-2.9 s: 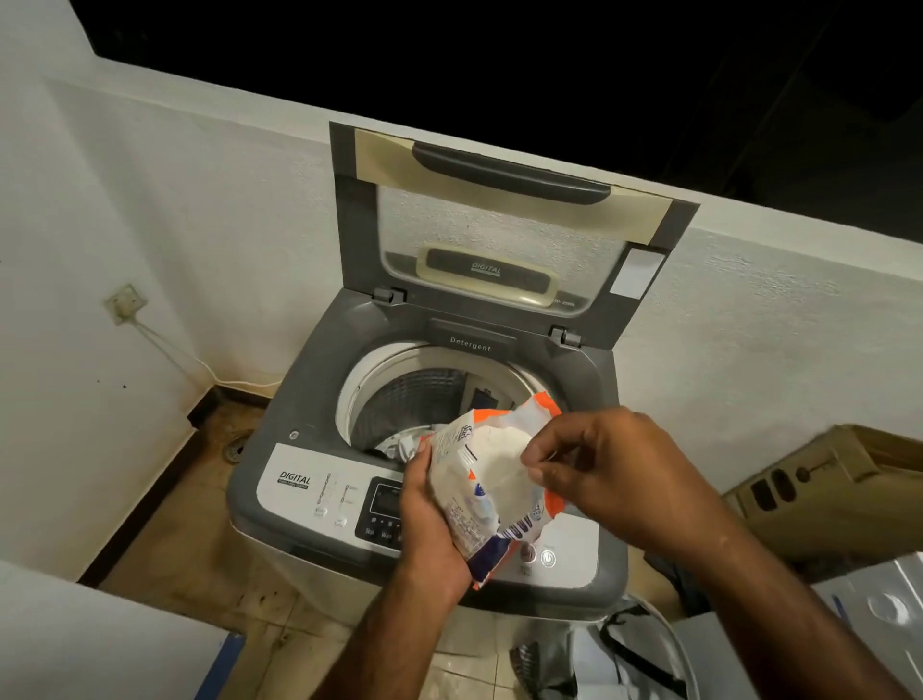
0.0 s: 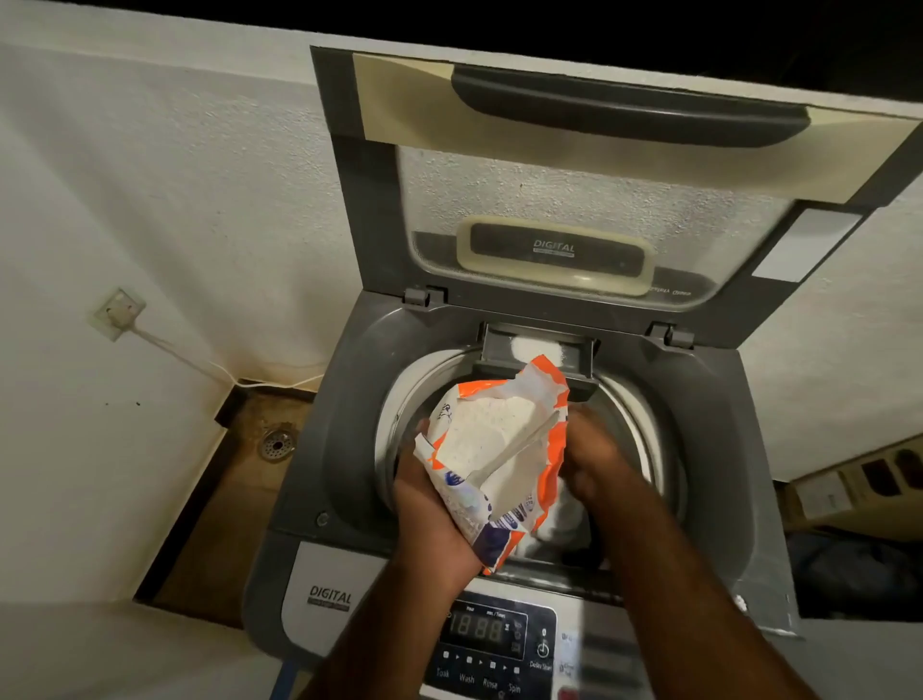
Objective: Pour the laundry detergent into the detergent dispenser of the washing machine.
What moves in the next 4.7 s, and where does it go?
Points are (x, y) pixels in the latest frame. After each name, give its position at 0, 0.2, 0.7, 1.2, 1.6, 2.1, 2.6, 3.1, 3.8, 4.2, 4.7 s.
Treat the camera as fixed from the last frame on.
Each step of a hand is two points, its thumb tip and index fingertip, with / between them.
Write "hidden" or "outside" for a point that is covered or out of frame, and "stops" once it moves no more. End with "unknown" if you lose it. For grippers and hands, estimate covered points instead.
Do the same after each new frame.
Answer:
orange and white detergent bag: (495, 459) (506, 452) (512, 457) (519, 450) (523, 446) (522, 449) (528, 453) (505, 443) (480, 433) stops
small metal spoon: (512, 449) (518, 438) (533, 441) (542, 436) (548, 423) (534, 431) (545, 397) (574, 373) (565, 350) (566, 346) (589, 342)
left hand: (451, 408)/(469, 438) (426, 422)/(478, 415) (438, 411)/(493, 404) (445, 410)/(498, 404) (446, 411)/(497, 403) (452, 403)/(507, 404) (451, 403)/(503, 400) (440, 400)/(491, 396) (412, 399)/(450, 394) (412, 400)/(445, 398) (413, 398)/(454, 393)
right hand: (540, 410)/(531, 416) (606, 339)/(598, 326) (552, 423)/(523, 383) (585, 403)/(556, 392) (587, 369)/(580, 368) (532, 403)/(535, 420) (584, 367)/(563, 390) (634, 355)/(612, 362) (587, 341)/(579, 341) (590, 348)/(583, 344) (641, 321)/(621, 330)

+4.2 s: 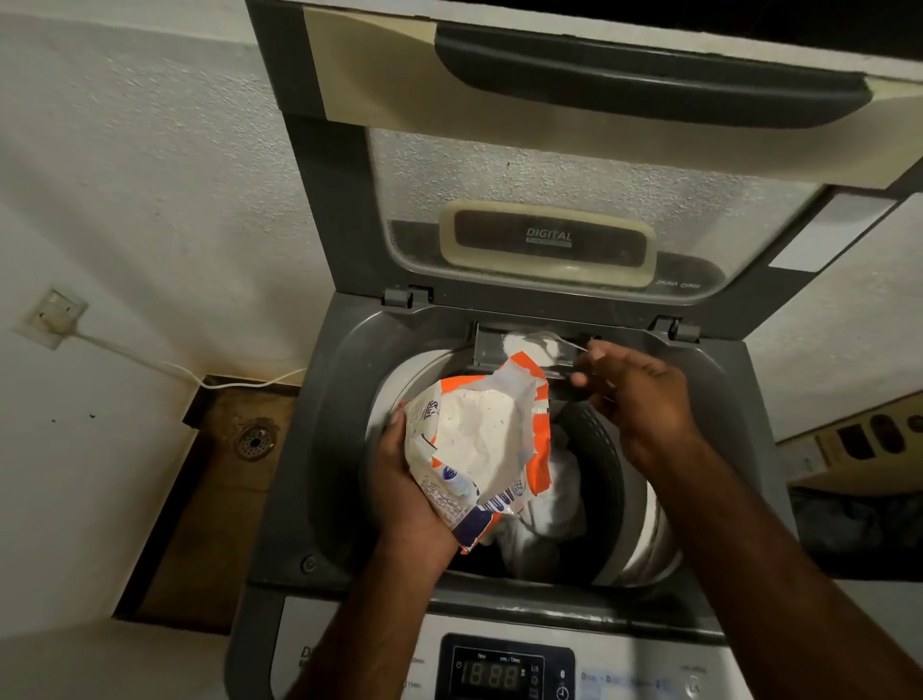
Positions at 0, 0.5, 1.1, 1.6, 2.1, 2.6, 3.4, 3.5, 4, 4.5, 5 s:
orange and white detergent bag: (479, 449) (480, 446) (481, 451) (523, 433) (668, 426) outside outside outside outside outside hidden
small metal spoon: (565, 345) (592, 344) (482, 420) (537, 402) (719, 393) outside outside outside outside hidden hidden
left hand: (400, 418)/(437, 409) (403, 417)/(447, 407) (418, 414)/(486, 404) (449, 402)/(511, 380) (591, 402)/(663, 401) outside outside outside outside outside outside
right hand: (594, 351)/(586, 346) (654, 325)/(633, 335) (509, 387)/(495, 406) (645, 371)/(642, 321) (619, 513)/(714, 398) outside outside outside outside outside outside

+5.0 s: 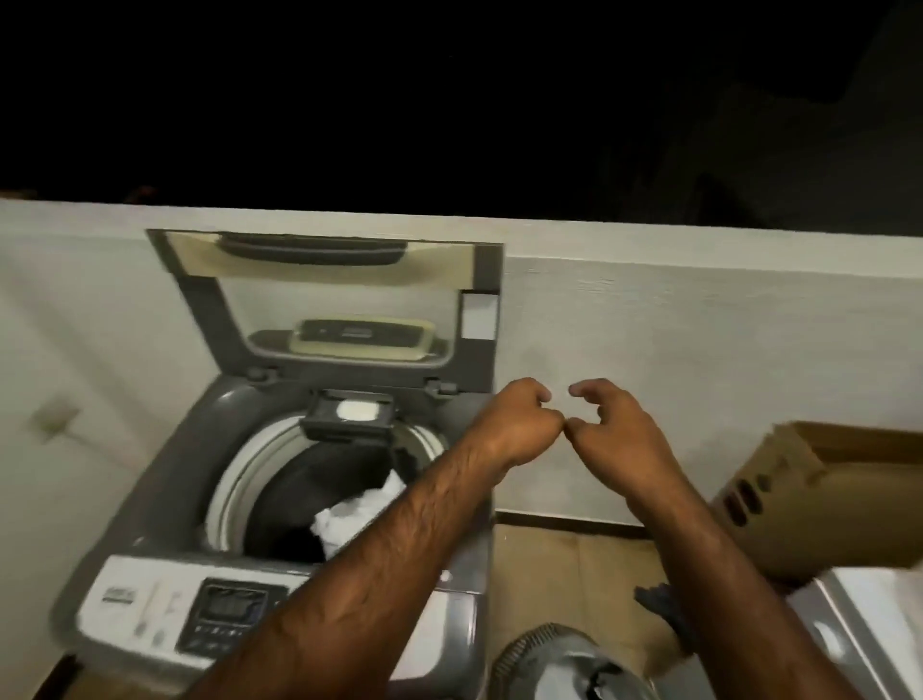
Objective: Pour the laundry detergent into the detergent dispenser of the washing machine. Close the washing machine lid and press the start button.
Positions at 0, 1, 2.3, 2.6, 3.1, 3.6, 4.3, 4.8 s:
grey detergent dispenser drawer: (350, 416) (367, 421) (363, 396) (357, 407) stops
grey and cream washing machine lid with window: (346, 303) (346, 303) (346, 303) (346, 303) (377, 296) (372, 309) (347, 345) (330, 417)
left hand: (560, 419)/(552, 391) (338, 417)/(344, 423) (323, 382)/(330, 379) (298, 300)/(314, 297) (276, 233)/(292, 271) (273, 265)/(285, 274) (202, 303)/(241, 320) (212, 417)/(229, 439)
right hand: (565, 418)/(569, 382) (374, 422)/(361, 426) (360, 380)/(354, 374) (345, 309)/(342, 301) (329, 246)/(347, 269) (327, 266)/(335, 278) (293, 315)/(317, 334) (286, 453)/(311, 466)

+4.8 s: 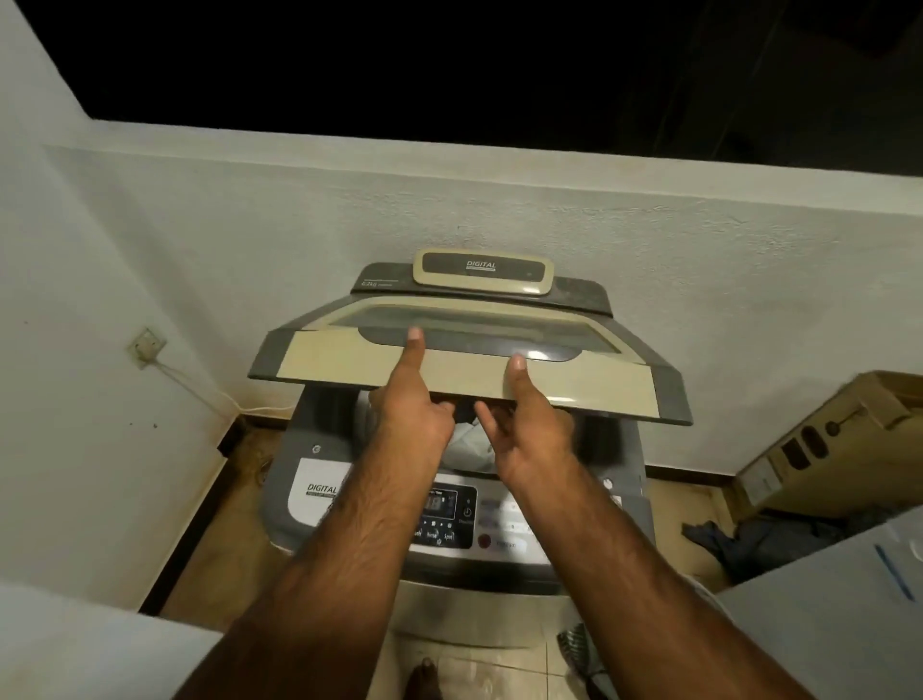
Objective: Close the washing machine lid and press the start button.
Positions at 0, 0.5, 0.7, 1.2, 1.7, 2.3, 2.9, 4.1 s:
grey and cream washing machine lid with window: (473, 343) (470, 369) (469, 367) (473, 372) stops
left hand: (425, 327)/(417, 353) (430, 416)/(427, 422) (428, 414)/(424, 420) (400, 434)/(401, 464) (399, 491)/(386, 430) (407, 504)/(384, 434) (392, 477)/(379, 436) (391, 482)/(381, 437)
right hand: (506, 361)/(509, 377) (477, 448)/(478, 477) (446, 407)/(460, 394) (445, 403)/(457, 415) (446, 421)/(458, 428) (525, 495)/(535, 437) (570, 540)/(571, 488) (579, 528)/(568, 489)

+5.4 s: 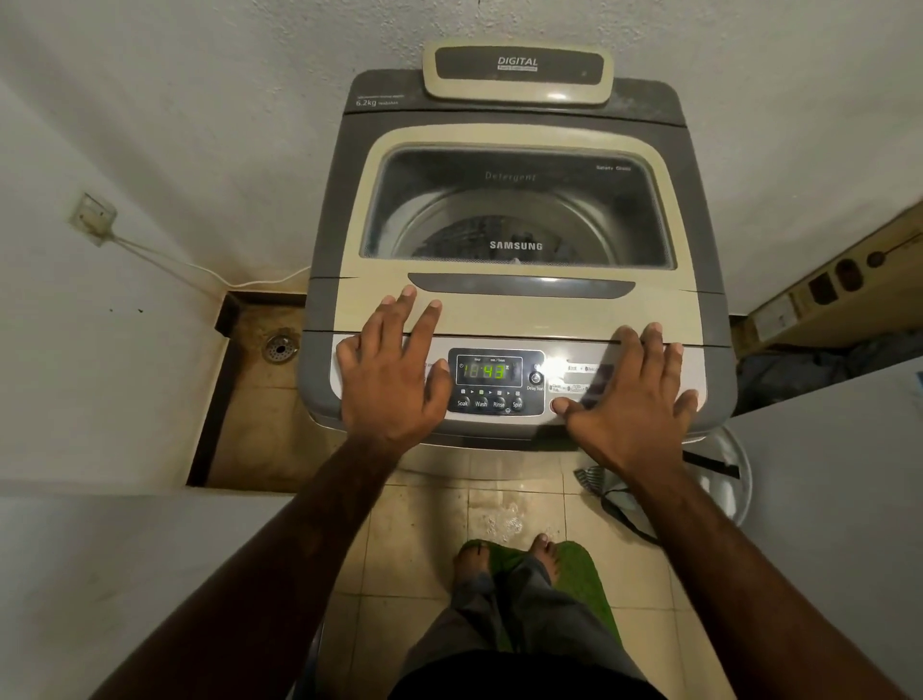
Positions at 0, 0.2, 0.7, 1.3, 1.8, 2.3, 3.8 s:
left hand: (446, 360)/(427, 304) (445, 360)/(427, 304) (444, 358)/(427, 305) (444, 357)/(427, 303) (444, 358)/(427, 303) (443, 356)/(432, 308) (455, 324)/(484, 318)
right hand: (555, 397)/(633, 326) (555, 397)/(633, 326) (552, 397)/(631, 325) (554, 400)/(629, 327) (553, 398)/(631, 325) (556, 411)/(591, 342) (528, 328)/(503, 318)

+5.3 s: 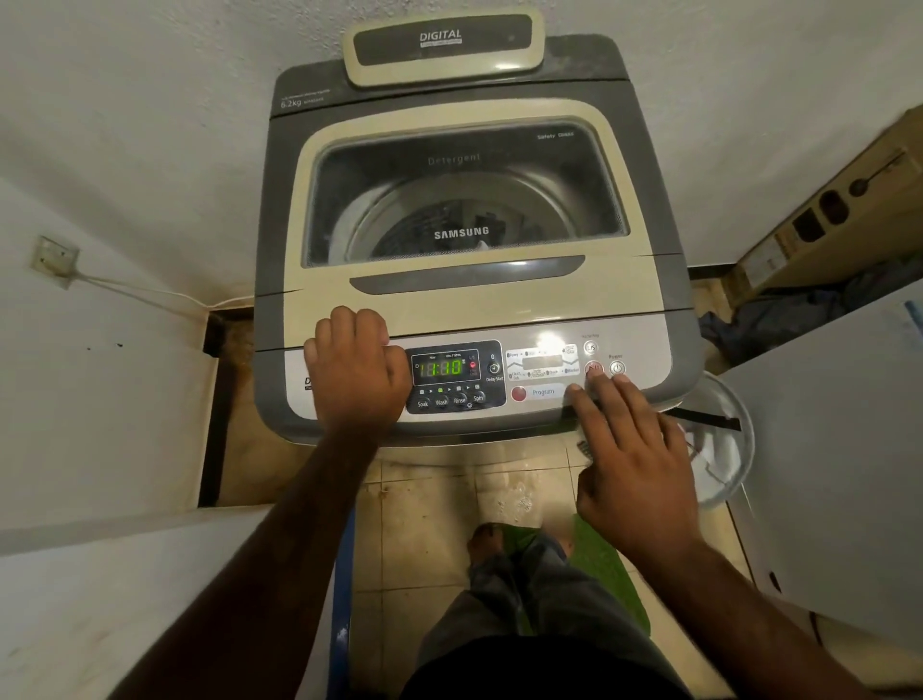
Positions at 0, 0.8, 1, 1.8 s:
right hand: (588, 479)/(582, 391) (597, 321)/(602, 308) (597, 329)/(599, 310) (582, 337)/(585, 315)

